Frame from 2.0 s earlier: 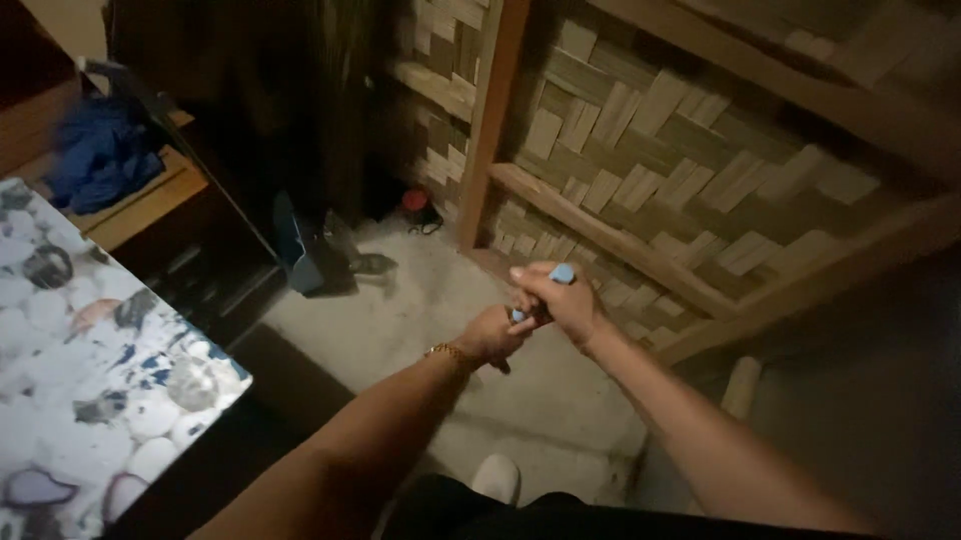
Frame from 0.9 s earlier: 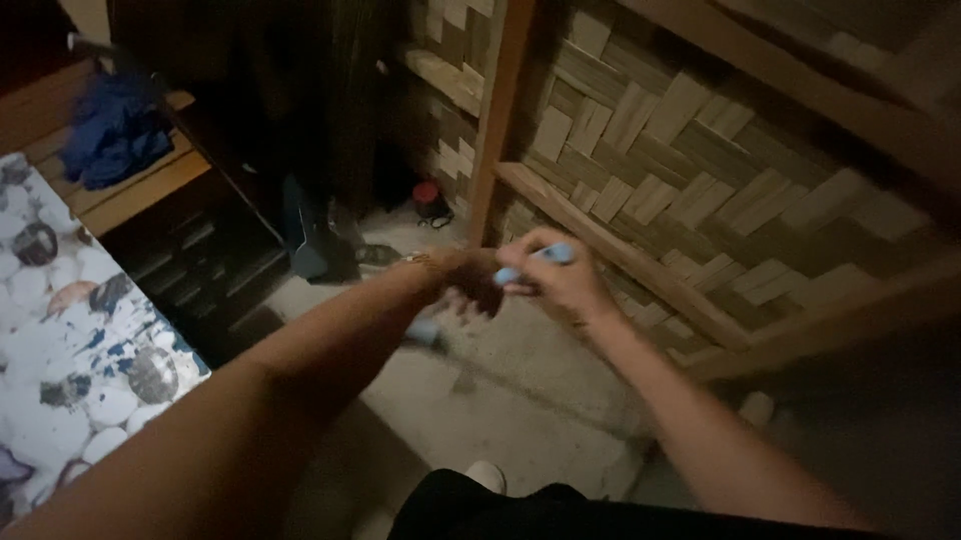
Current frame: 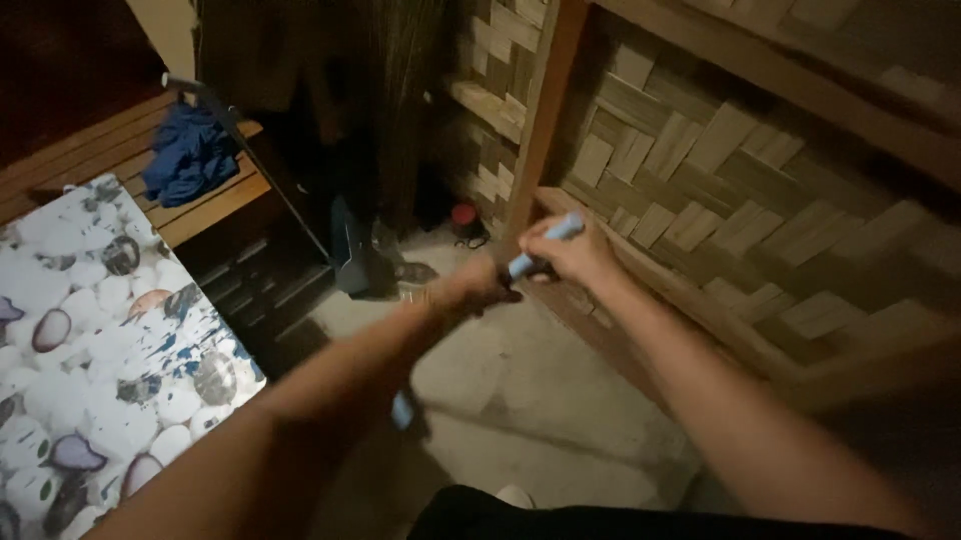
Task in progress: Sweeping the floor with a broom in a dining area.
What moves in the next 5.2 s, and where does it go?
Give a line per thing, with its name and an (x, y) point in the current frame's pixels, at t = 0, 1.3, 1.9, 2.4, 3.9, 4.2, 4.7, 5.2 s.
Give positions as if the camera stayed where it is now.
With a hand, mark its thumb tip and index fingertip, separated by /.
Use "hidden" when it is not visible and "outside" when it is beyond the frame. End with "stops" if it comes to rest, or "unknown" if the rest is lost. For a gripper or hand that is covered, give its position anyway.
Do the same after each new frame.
broom with light blue grip and head: (517, 270) (537, 279) (478, 273) (482, 237) (385, 265) (378, 296) (308, 417) outside
left hand: (517, 302)/(509, 286) (545, 292)/(537, 282) (489, 282)/(478, 287) (494, 255)/(486, 257) (413, 281)/(397, 281) (401, 300)/(398, 296) (262, 383)/(242, 362) outside
right hand: (526, 240)/(530, 243) (557, 300)/(545, 287) (483, 272)/(481, 267) (482, 224)/(485, 220) (379, 243)/(385, 243) (359, 302)/(367, 294) (262, 398)/(267, 391) outside

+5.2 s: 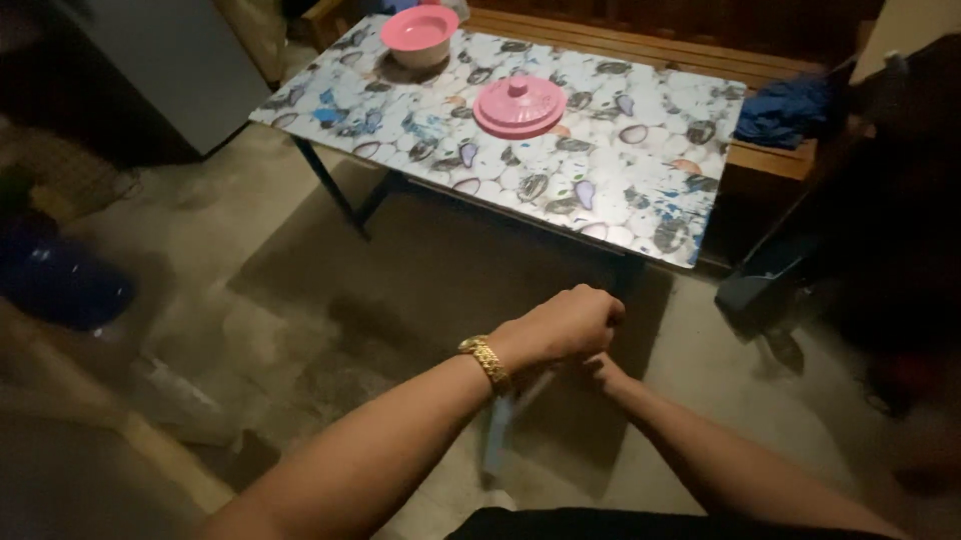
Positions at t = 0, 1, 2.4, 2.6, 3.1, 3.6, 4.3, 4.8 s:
broom with light blue grip and head: (538, 390) (506, 332) (486, 348) (512, 336) (489, 307) (472, 320) (396, 320) (343, 296)
left hand: (604, 331)/(611, 329) (448, 247)/(459, 242) (478, 283)/(482, 286) (445, 251)/(453, 261) (515, 268)/(514, 265) (442, 201)/(451, 218) (342, 229)/(352, 244) (337, 217)/(344, 224)
right hand: (563, 350)/(562, 346) (484, 301)/(493, 303) (461, 332)/(461, 317) (480, 316)/(494, 312) (472, 314)/(470, 295) (433, 287)/(461, 285) (374, 302)/(363, 289) (359, 271)/(348, 263)

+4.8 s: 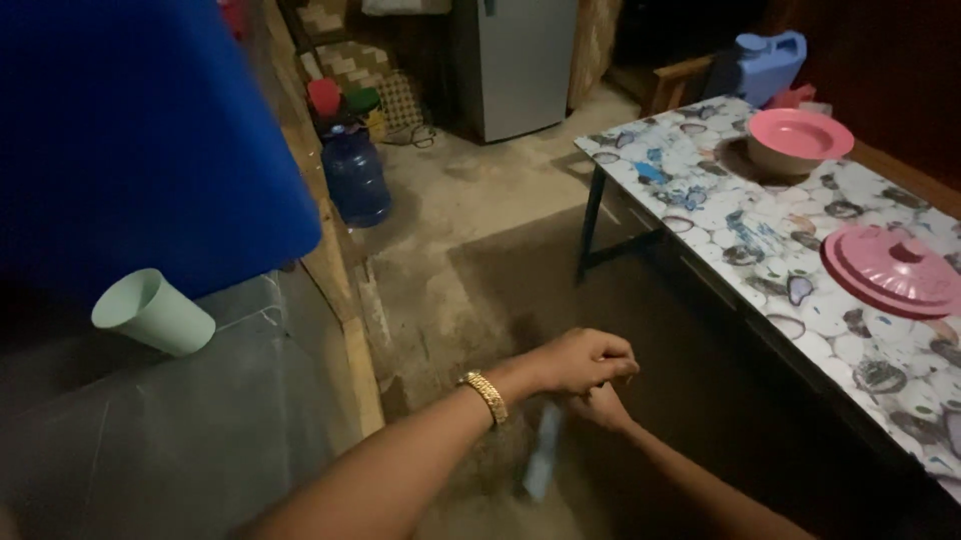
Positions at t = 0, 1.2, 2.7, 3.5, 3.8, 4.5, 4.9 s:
broom with light blue grip and head: (559, 417) (491, 247) (459, 220) (462, 214) (504, 194) (515, 224) (456, 200)
left hand: (633, 372)/(628, 375) (517, 141)/(520, 157) (504, 155)/(507, 162) (504, 144)/(509, 150) (479, 109)/(485, 126) (515, 128)/(517, 143) (515, 103)/(514, 118)
right hand: (568, 380)/(559, 363) (490, 223)/(503, 215) (486, 200)/(485, 198) (476, 184)/(476, 187) (461, 166)/(475, 163) (488, 188)/(483, 182) (479, 172)/(476, 169)

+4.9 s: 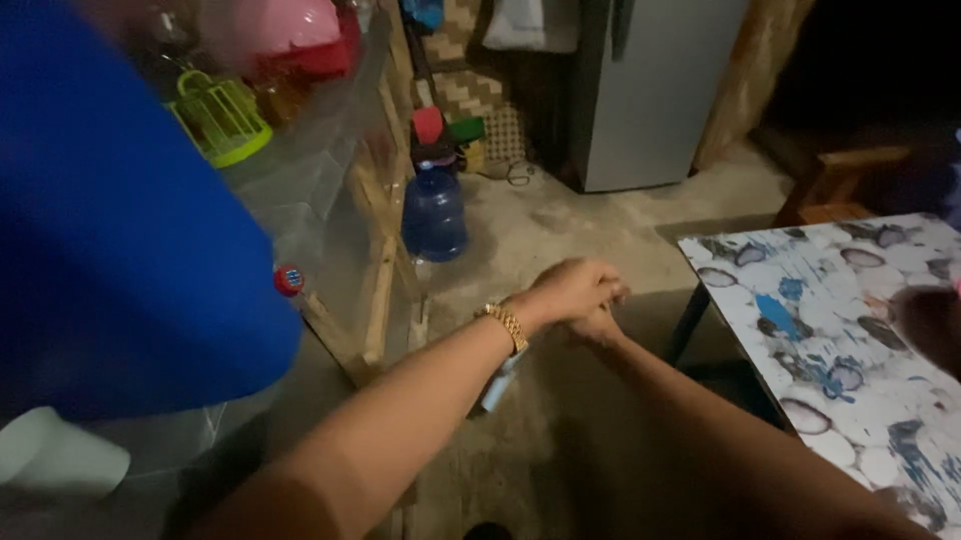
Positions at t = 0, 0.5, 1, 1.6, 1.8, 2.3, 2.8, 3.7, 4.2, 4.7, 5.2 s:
broom with light blue grip and head: (526, 357) (576, 321) (583, 371) (567, 302) (614, 332) (583, 251) (547, 208) (501, 144) (535, 101) (562, 138) (535, 74)
left hand: (622, 288)/(616, 299) (579, 205)/(577, 227) (586, 285)/(584, 306) (637, 235)/(629, 250) (626, 247)/(622, 262) (624, 189)/(623, 199) (600, 124)/(598, 139) (538, 74)/(540, 83) (542, 19)/(536, 37) (566, 81)/(564, 97) (578, 26)/(573, 41)
right hand: (559, 308)/(555, 300) (531, 267)/(553, 275) (551, 324)/(551, 309) (577, 274)/(585, 271) (580, 281)/(585, 274) (573, 235)/(575, 235) (557, 171)/(556, 171) (509, 144)/(513, 128) (513, 67)/(529, 63) (534, 107)/(554, 108) (541, 45)/(550, 51)

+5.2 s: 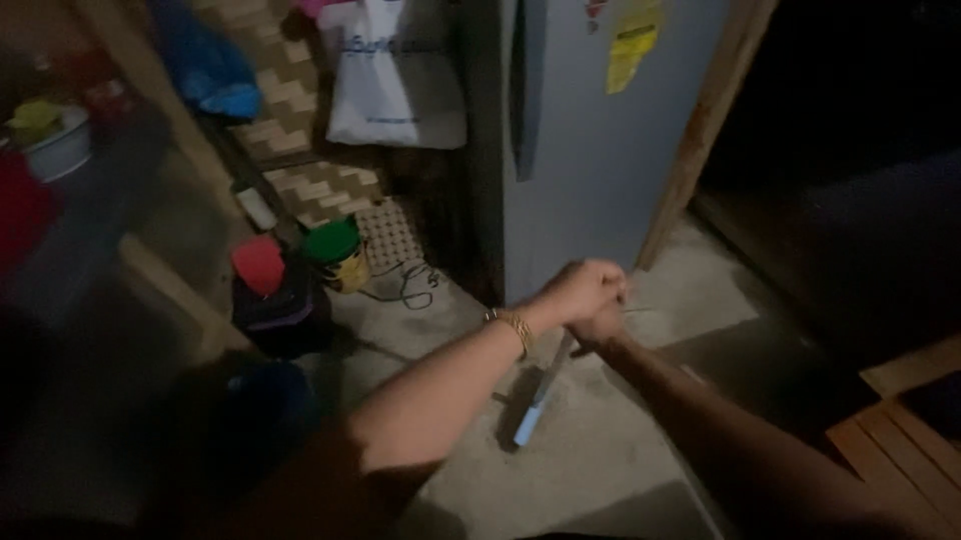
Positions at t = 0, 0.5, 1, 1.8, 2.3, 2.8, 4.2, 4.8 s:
broom with light blue grip and head: (560, 357) (598, 302) (594, 307) (632, 301) (621, 266) (654, 202) (662, 208) (672, 229)
left hand: (627, 280)/(618, 296) (618, 191)/(610, 214) (611, 223)/(610, 240) (637, 204)/(634, 223) (692, 193)/(682, 208) (717, 118)/(705, 137) (708, 118)/(702, 138) (696, 132)/(686, 149)
right hand: (563, 302)/(577, 307) (574, 245)/(586, 248) (579, 271)/(576, 260) (598, 242)/(609, 245) (661, 229)/(642, 230) (659, 157)/(659, 167) (650, 192)/(665, 198) (658, 185)/(676, 190)

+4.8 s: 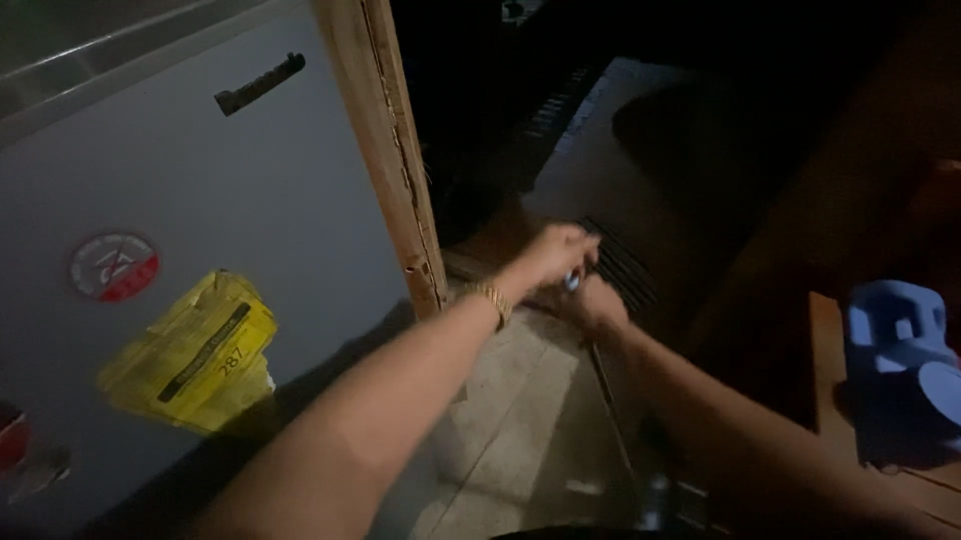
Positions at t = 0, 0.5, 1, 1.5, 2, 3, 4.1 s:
broom with light blue grip and head: (599, 364) (602, 390) (562, 348) (605, 341) (561, 356) (583, 320) (638, 466)
left hand: (598, 238)/(590, 261) (603, 287)/(598, 306) (614, 265)/(603, 282) (602, 233)/(595, 256) (606, 267)/(604, 281) (642, 228)/(635, 243) (704, 366)/(699, 380)
right hand: (559, 294)/(577, 289) (564, 339)/(561, 326) (552, 303)/(563, 298) (550, 278)/(559, 272) (553, 279)/(553, 268) (599, 253)/(595, 250) (672, 366)/(661, 353)

